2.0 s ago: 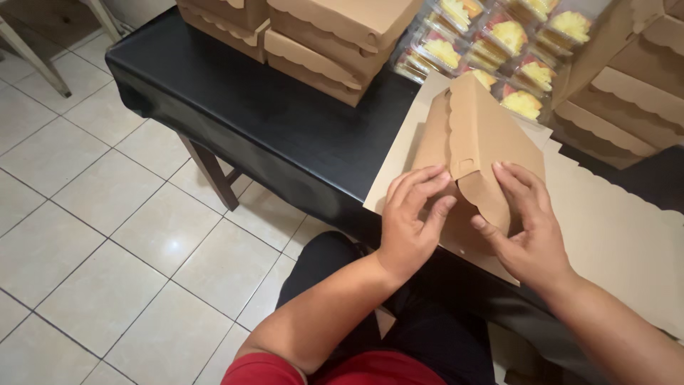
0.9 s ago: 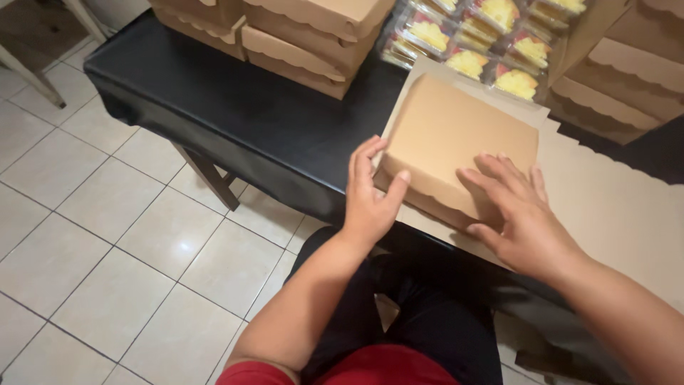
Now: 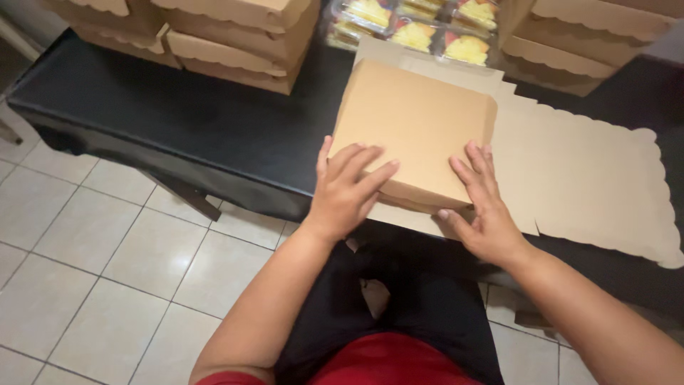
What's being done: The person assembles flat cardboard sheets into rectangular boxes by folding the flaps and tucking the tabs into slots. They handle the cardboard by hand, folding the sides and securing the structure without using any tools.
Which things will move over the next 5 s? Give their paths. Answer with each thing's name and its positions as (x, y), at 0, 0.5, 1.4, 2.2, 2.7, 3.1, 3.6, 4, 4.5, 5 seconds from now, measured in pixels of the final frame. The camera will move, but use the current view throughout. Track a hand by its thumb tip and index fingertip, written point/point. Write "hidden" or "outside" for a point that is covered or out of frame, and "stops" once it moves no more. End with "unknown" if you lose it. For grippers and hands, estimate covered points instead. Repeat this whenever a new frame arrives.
left hand: (375, 189)/(393, 164) (389, 194)/(389, 162) (462, 203)/(497, 184) (470, 206)/(491, 185) (451, 209)/(482, 189) (453, 207)/(468, 174) (426, 202)/(448, 165) (427, 200)/(447, 165) (429, 194)/(449, 162) (423, 190)/(445, 157)
right hand: (440, 213)/(449, 159) (467, 215)/(475, 188) (465, 207)/(474, 201) (460, 207)/(468, 202) (461, 207)/(475, 202) (467, 205)/(481, 169) (464, 202)/(475, 169) (454, 199)/(476, 168) stops

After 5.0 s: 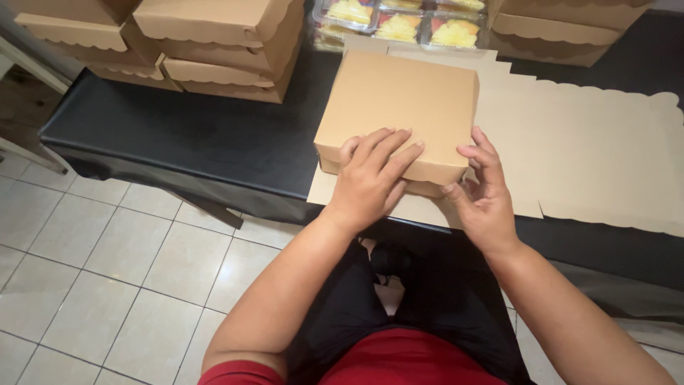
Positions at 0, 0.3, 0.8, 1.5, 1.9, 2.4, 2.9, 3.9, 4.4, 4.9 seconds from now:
brown cardboard box with scalloped lid: (398, 115) (397, 117) (397, 122) (398, 122) (400, 118) (394, 109) (388, 105) (393, 106) (385, 111) (386, 118)
left hand: (405, 179)/(419, 145) (422, 179)/(433, 149) (450, 184)/(458, 166) (431, 194)/(454, 172) (419, 184)/(441, 162) (342, 125)/(322, 85) (332, 78)/(319, 83) (337, 30)/(334, 46) (333, 41)/(329, 60) (334, 79)/(330, 95)
right hand: (443, 186)/(461, 149) (448, 187)/(470, 174) (453, 192)/(459, 184) (450, 193)/(471, 183) (466, 185)/(475, 169) (457, 138)/(476, 105) (457, 70)/(459, 82) (446, 40)/(446, 62) (439, 54)/(436, 71) (438, 85)/(435, 101)

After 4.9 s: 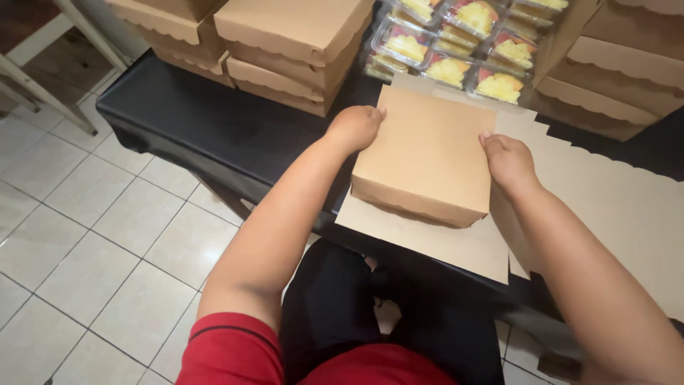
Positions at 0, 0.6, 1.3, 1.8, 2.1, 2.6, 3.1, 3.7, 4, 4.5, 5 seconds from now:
brown cardboard box with scalloped lid: (425, 153) (430, 152) (427, 149) (409, 43) outside outside outside outside outside outside hidden
left hand: (387, 108)/(379, 121) (371, 142)/(359, 157) (373, 195)/(364, 154) (327, 134)/(306, 92) (327, 77)/(306, 38) (294, 21)/outside (213, 5)/outside (278, 113)/(263, 94) (282, 116)/(270, 99) (280, 117)/(269, 100) (284, 123)/(273, 108)
right hand: (486, 134)/(477, 148) (489, 167)/(473, 173) (442, 213)/(473, 162) (437, 131)/(489, 54) (420, 70)/(465, 2) (406, 170)/(412, 139) (386, 17)/outside (332, 24)/outside (311, 3)/outside outside (417, 255)/(402, 198)

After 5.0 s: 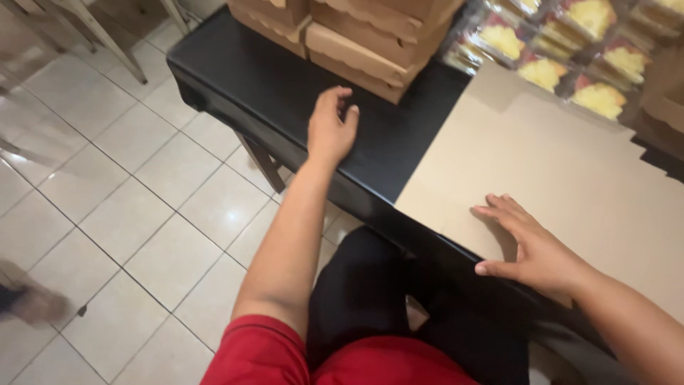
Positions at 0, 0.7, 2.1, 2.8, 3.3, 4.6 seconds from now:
die-cut cardboard box sheet with flaps: (598, 219) (604, 228) outside (675, 288) (657, 280) (616, 284)
left hand: (355, 109)/(348, 92) (352, 112)/(345, 97) (487, 300)/(522, 245) (534, 279)/(542, 270) (513, 281)/(517, 267) (428, 250)/(412, 216)
right hand: (479, 270)/(471, 208) (511, 231)/(506, 227) outside (546, 259)/(540, 256) (567, 320)/(539, 261) (467, 180)/(483, 164)

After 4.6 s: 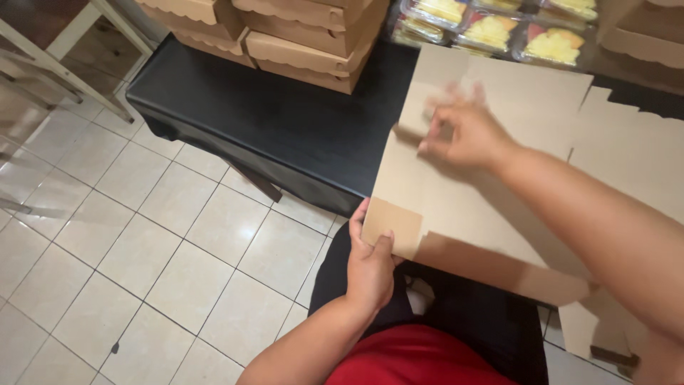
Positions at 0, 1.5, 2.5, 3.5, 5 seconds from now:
die-cut cardboard box sheet with flaps: (566, 230) (576, 234) (559, 226) (555, 225) (552, 213)
left hand: (389, 231)/(370, 200) (382, 224)/(363, 197) (376, 217)/(357, 190) (371, 218)/(350, 191) (364, 212)/(341, 184)
right hand: (422, 151)/(433, 132) (480, 199)/(484, 162) (665, 215)/(672, 152) (673, 226)/(639, 191) (659, 306)/(668, 303)

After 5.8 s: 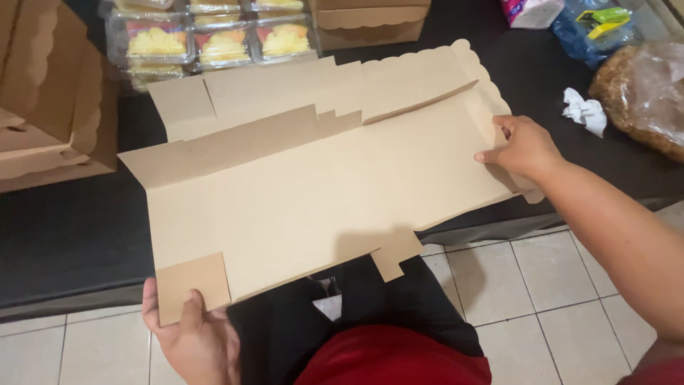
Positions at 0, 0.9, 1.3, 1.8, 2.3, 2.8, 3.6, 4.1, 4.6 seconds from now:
die-cut cardboard box sheet with flaps: (347, 192) (348, 184) (350, 181) (344, 187) (338, 182) (337, 192) (349, 209) (337, 213) (352, 244)
left hand: (190, 292)/(147, 280) (192, 289)/(156, 277) (192, 287)/(166, 275) (186, 290)/(155, 279) (188, 293)/(155, 277) (205, 305)/(202, 302) (299, 314)/(307, 300) (278, 330)/(283, 326) (301, 369)/(280, 358)
right hand: (478, 161)/(498, 121) (454, 106)/(480, 91) (452, 94)/(472, 87) (453, 102)/(456, 90) (457, 130)/(442, 104) (335, 261)/(306, 228) (291, 308)/(284, 303) (333, 315)/(332, 313) (339, 341)/(342, 334)

